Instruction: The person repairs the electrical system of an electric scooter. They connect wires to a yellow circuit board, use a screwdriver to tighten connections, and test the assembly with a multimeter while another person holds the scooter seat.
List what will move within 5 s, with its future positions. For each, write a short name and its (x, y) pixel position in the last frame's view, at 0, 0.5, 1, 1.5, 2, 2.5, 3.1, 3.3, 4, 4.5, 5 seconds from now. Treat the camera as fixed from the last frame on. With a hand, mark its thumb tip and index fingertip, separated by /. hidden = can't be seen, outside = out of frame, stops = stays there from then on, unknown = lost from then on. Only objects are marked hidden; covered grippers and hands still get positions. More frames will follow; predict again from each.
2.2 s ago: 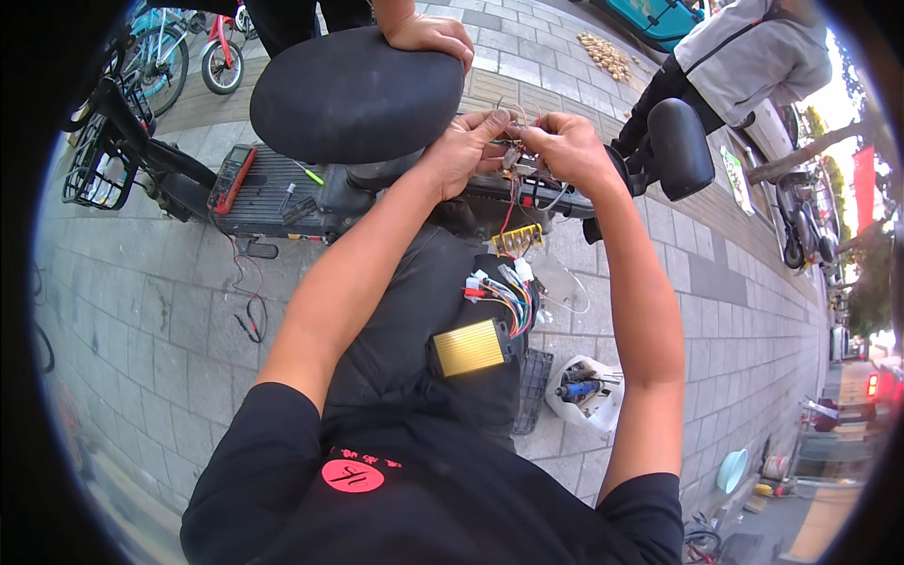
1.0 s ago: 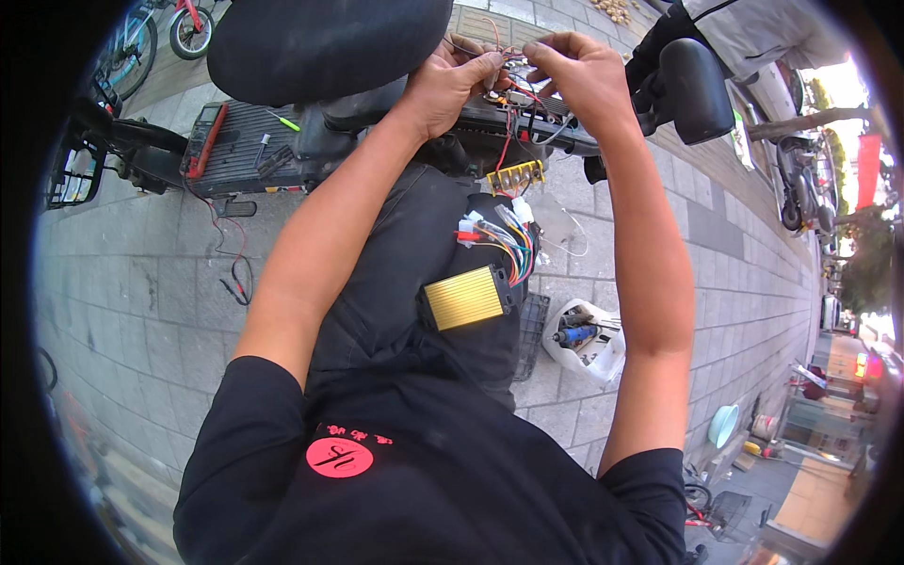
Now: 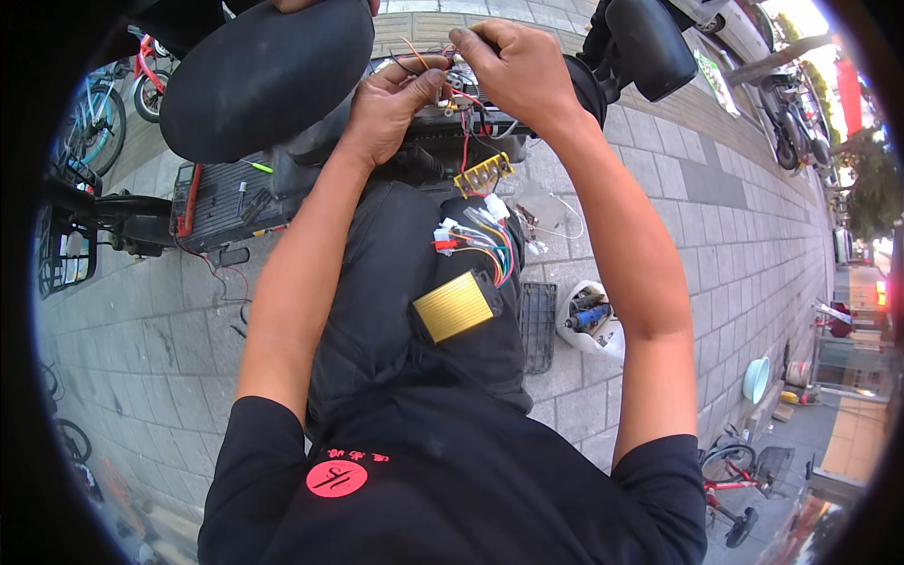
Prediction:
scooter wiring bundle: (442, 73) (430, 77) (427, 76) (421, 79) (420, 79) (415, 76) (412, 78) (415, 77) (418, 77) (424, 79) (431, 79)
gold controller with colored wires and white plug: (459, 297) (459, 297) (458, 299) (461, 299) (469, 300) (476, 302) (477, 306) (480, 306) (474, 303) (467, 301) (464, 301)
left hand: (436, 75)/(446, 64) (419, 72)/(429, 63) (416, 73)/(423, 62) (411, 74)/(420, 62) (407, 73)/(413, 63) (401, 71)/(408, 61) (399, 68)/(404, 58) (400, 68)/(404, 58) (404, 72)/(412, 62) (413, 74)/(419, 65) (421, 76)/(428, 69)
right hand: (457, 41)/(471, 37) (516, 180)/(531, 198) (498, 199)/(489, 192) (513, 197)/(496, 185) (503, 197)/(489, 187) (494, 194)/(484, 181) stops

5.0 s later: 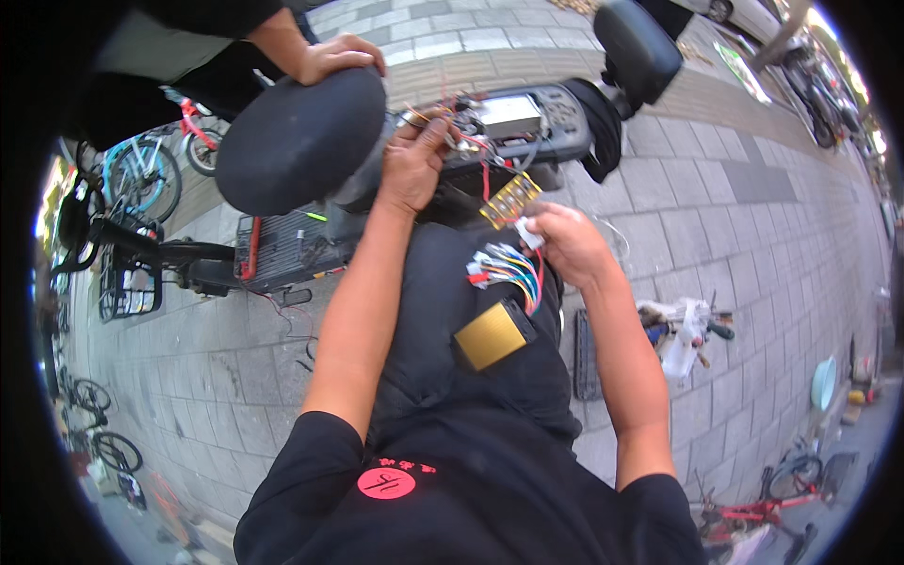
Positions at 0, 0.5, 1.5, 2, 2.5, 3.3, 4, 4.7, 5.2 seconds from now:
scooter wiring bundle: (449, 124) (450, 128) (457, 126) (447, 125) (450, 127) (431, 129) (429, 134) stops
left hand: (440, 123)/(445, 115) (443, 126)/(452, 112) (460, 136)/(453, 119) (455, 134)/(460, 122) (438, 125)/(462, 119) (400, 125)/(426, 120) (388, 137)/(410, 138) (389, 143)/(415, 154) (393, 146)/(421, 158)
right hand: (529, 223)/(516, 212) (534, 224)/(519, 214) (531, 219)/(517, 211) (534, 221)/(519, 209) (535, 222)/(518, 210) (536, 224)/(521, 213) (528, 224)/(521, 219) (544, 211)/(545, 218) (448, 102)/(468, 112)

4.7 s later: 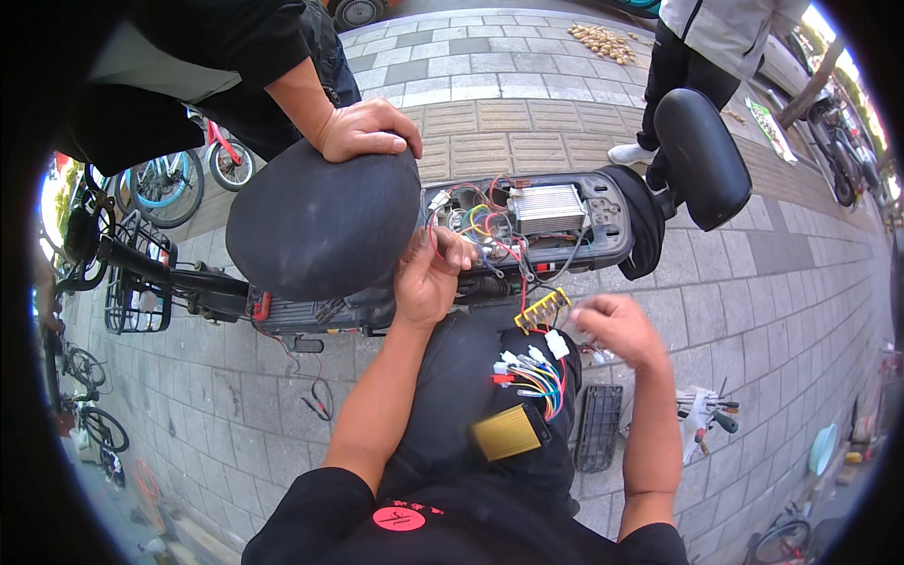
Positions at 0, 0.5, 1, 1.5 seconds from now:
scooter wiring bundle: (460, 223) (464, 224) (501, 198) (513, 193)
left hand: (421, 233)/(448, 249) (425, 237)/(454, 253) (438, 227)/(470, 218) (465, 176)/(489, 163)
right hand: (574, 316)/(573, 319) (488, 184)/(508, 193) (565, 161)/(557, 174) (532, 158)/(538, 172)

